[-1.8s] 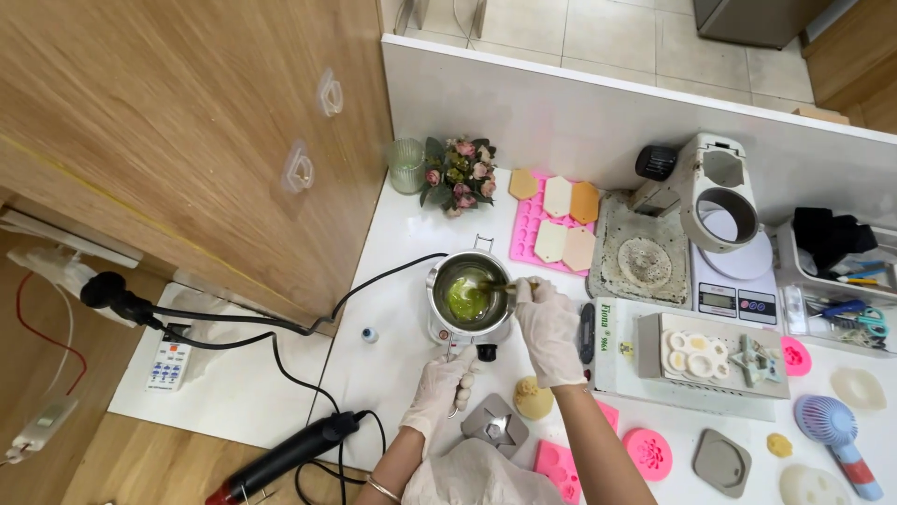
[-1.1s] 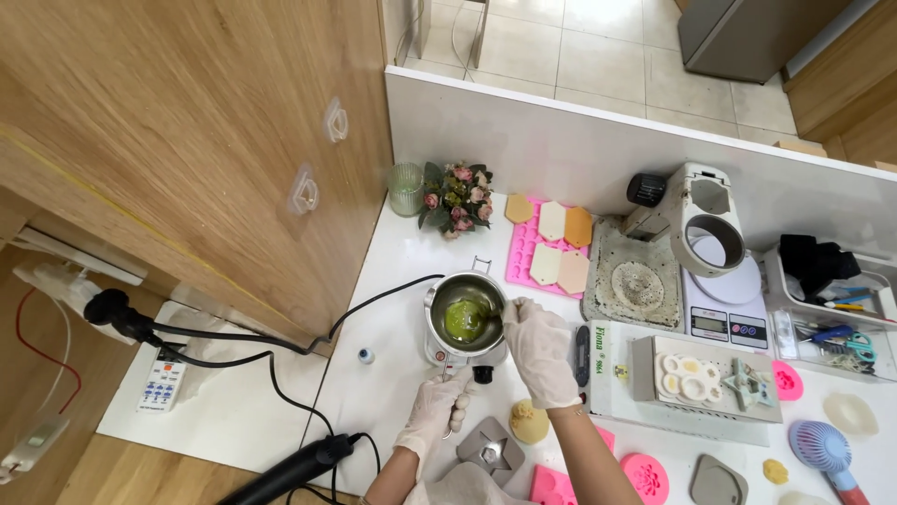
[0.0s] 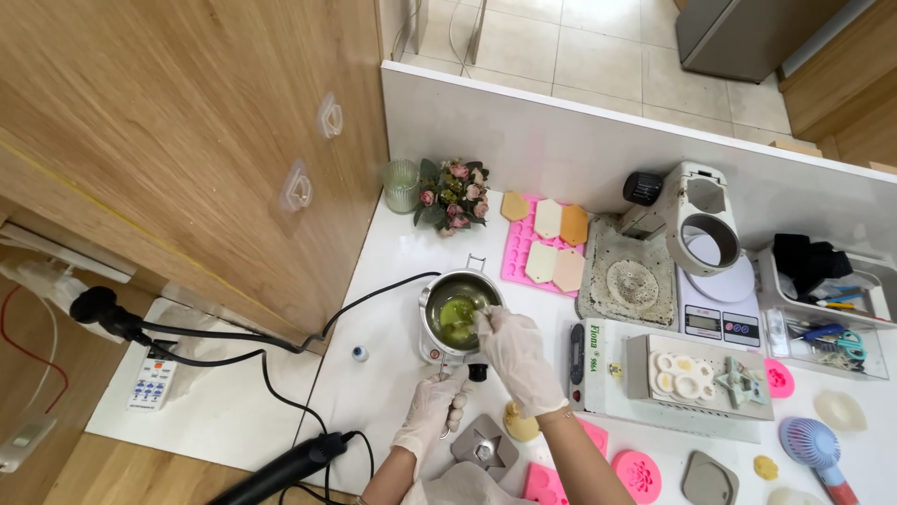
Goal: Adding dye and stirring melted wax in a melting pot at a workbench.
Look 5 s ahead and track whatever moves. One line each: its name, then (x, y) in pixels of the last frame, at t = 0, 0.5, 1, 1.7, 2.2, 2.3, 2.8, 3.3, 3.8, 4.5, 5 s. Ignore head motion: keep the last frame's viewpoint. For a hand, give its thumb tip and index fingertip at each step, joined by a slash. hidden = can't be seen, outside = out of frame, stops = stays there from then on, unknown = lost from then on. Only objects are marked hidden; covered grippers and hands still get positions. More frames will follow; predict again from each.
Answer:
gold stirring spoon: (476, 321) (498, 309) (481, 304) (495, 312) (492, 311) (497, 316) (495, 308) (493, 304) (500, 304) (488, 304) (493, 306)
right hand: (483, 314)/(488, 319) (506, 301)/(512, 309) (490, 303)/(500, 309) (507, 300)/(511, 312) (507, 304)/(508, 314) (507, 307)/(517, 315) (513, 300)/(518, 310) (516, 294)/(512, 310) (515, 289)/(515, 306) (489, 301)/(494, 319) (500, 301)/(504, 314)

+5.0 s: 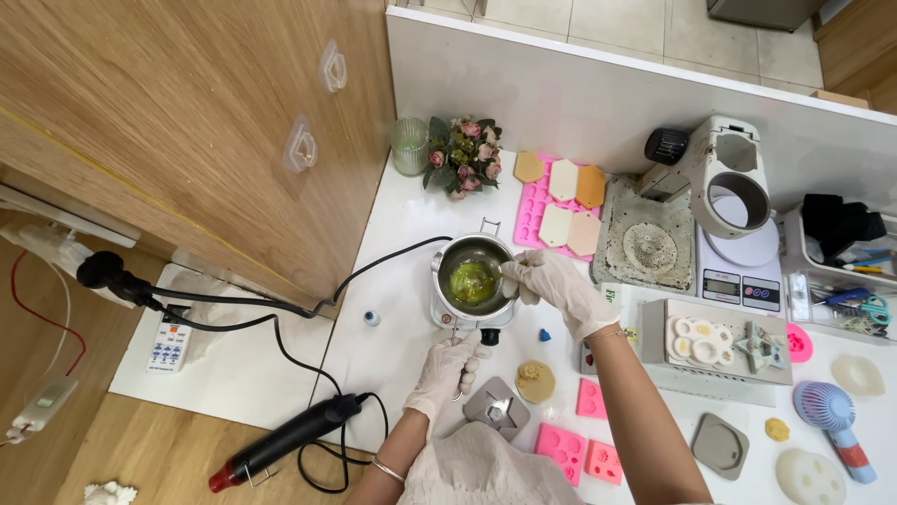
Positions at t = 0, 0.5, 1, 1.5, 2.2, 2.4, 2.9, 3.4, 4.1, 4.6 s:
right hand: (509, 263)/(514, 277) (518, 249)/(520, 262) (520, 247)/(521, 259) (526, 242)/(524, 257) (522, 240)/(524, 257) (523, 238)/(521, 254) (520, 237)/(520, 253) (520, 236)/(525, 253) (511, 248)/(514, 268) (508, 256)/(517, 275)

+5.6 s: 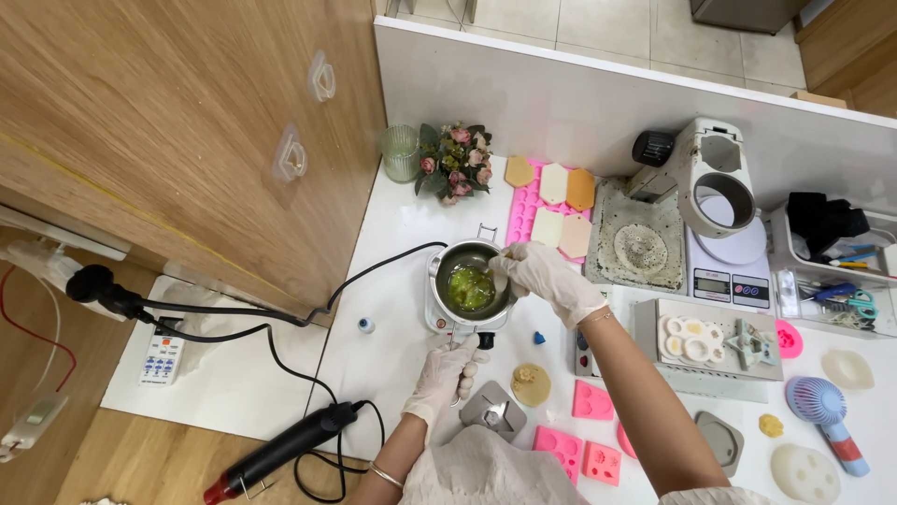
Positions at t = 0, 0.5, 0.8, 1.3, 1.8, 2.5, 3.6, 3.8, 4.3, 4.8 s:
gold stirring spoon: (489, 271) (489, 267) (487, 270) (494, 264) (505, 257) (492, 266) (499, 259) (499, 258) (503, 265) (491, 265)
right hand: (503, 252)/(506, 270) (501, 246)/(506, 265) (495, 258)/(498, 272) (505, 239)/(507, 251) (512, 241)/(513, 260) (501, 244)/(505, 265) (508, 237)/(511, 253) (510, 241)/(512, 265) (494, 260)/(503, 266) (491, 261)/(501, 272)

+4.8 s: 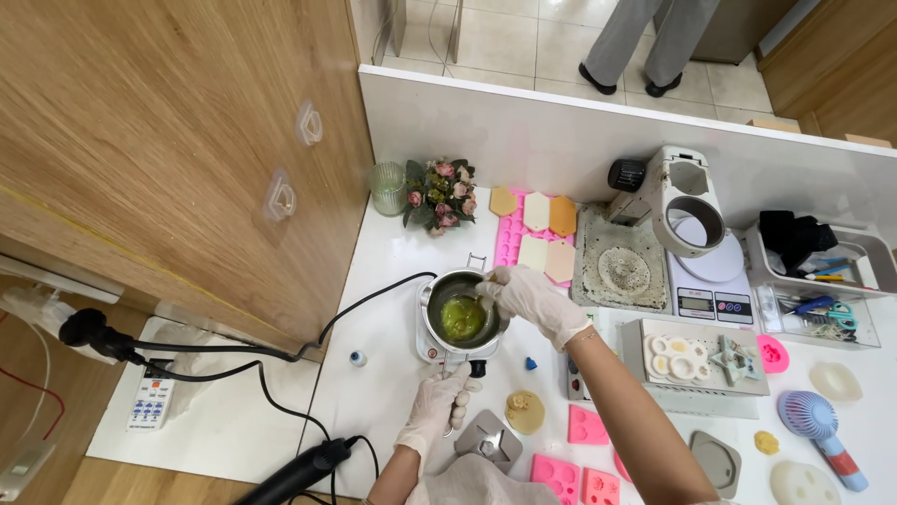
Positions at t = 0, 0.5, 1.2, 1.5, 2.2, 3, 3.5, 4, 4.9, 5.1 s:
gold stirring spoon: (478, 295) (466, 301) (476, 287) (476, 288) (472, 300) (470, 291) (480, 291) (463, 309) (469, 303) (480, 294)
right hand: (478, 290)/(488, 300) (470, 289)/(480, 300) (478, 272)/(485, 279) (476, 278)/(484, 285) (471, 294)/(479, 300) (475, 280)/(488, 281) (476, 289)/(485, 300) (464, 294)/(471, 289) (472, 289)/(479, 293) (481, 280)/(488, 285)

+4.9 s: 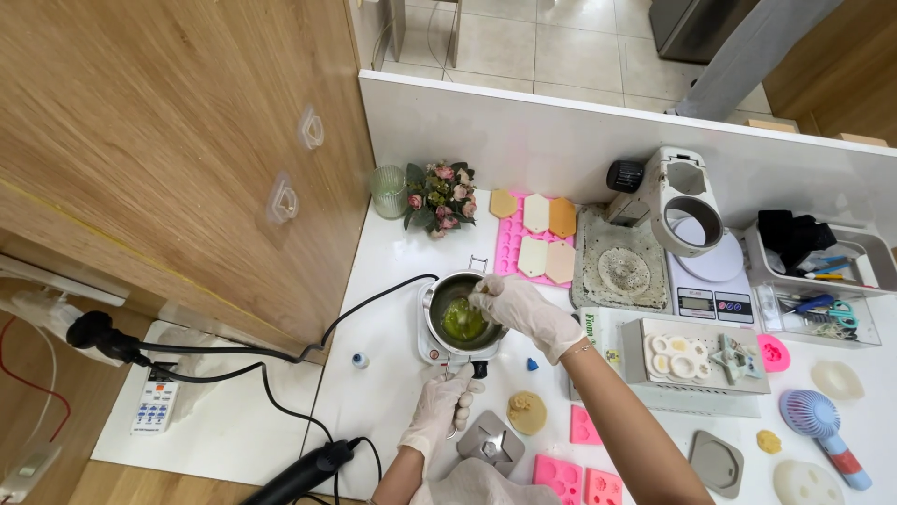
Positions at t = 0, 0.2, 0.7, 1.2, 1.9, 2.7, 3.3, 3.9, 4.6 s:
gold stirring spoon: (471, 304) (482, 295) (485, 298) (466, 303) (482, 302) (477, 303) (475, 305) (482, 301) (488, 296)
right hand: (474, 290)/(480, 294) (483, 281)/(490, 286) (488, 290)/(493, 297) (478, 287)/(481, 295) (477, 296)/(480, 303) (483, 283)/(487, 291) (474, 288)/(480, 295) (477, 293)/(482, 302) (487, 272)/(489, 282)

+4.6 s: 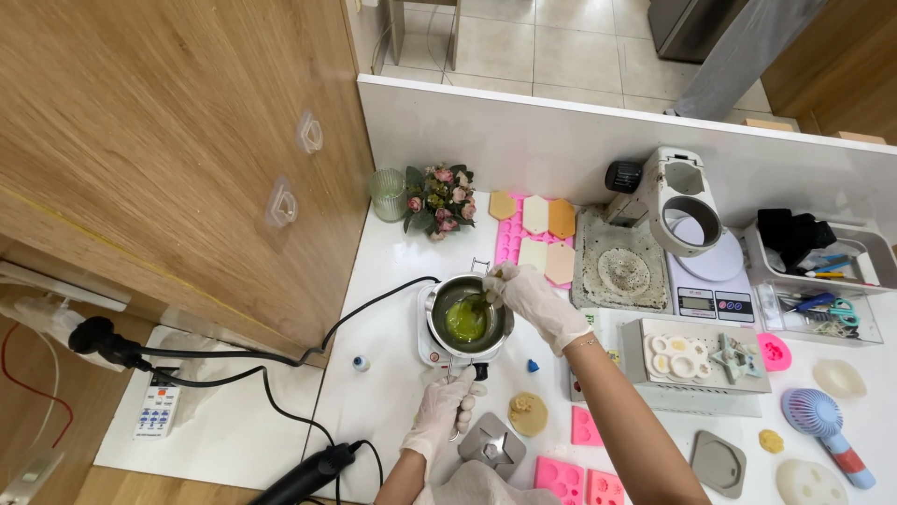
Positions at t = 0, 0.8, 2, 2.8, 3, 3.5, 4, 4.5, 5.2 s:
gold stirring spoon: (485, 300) (474, 303) (496, 325) (497, 343) (502, 339) (510, 326) (492, 335) (482, 308) (496, 350)
small blue dye bottle: (360, 363) (360, 363) (360, 363) (353, 365) (357, 359) (421, 322) (392, 326) (349, 370) (354, 369)
left hand: (471, 368)/(479, 393) (472, 375)/(479, 398) (420, 372)/(417, 380) (373, 365)/(356, 354) (372, 356)/(362, 350) (417, 335)/(406, 312) (415, 327)/(399, 314) (364, 369)/(348, 363) (471, 395)/(441, 376)
right hand: (484, 276)/(487, 286) (484, 287)/(481, 295) (500, 316)/(502, 316) (511, 345)/(511, 342) (518, 338)/(512, 335) (541, 320)/(522, 323) (506, 322)/(502, 326) (491, 306)/(496, 308) (504, 342)/(505, 348)

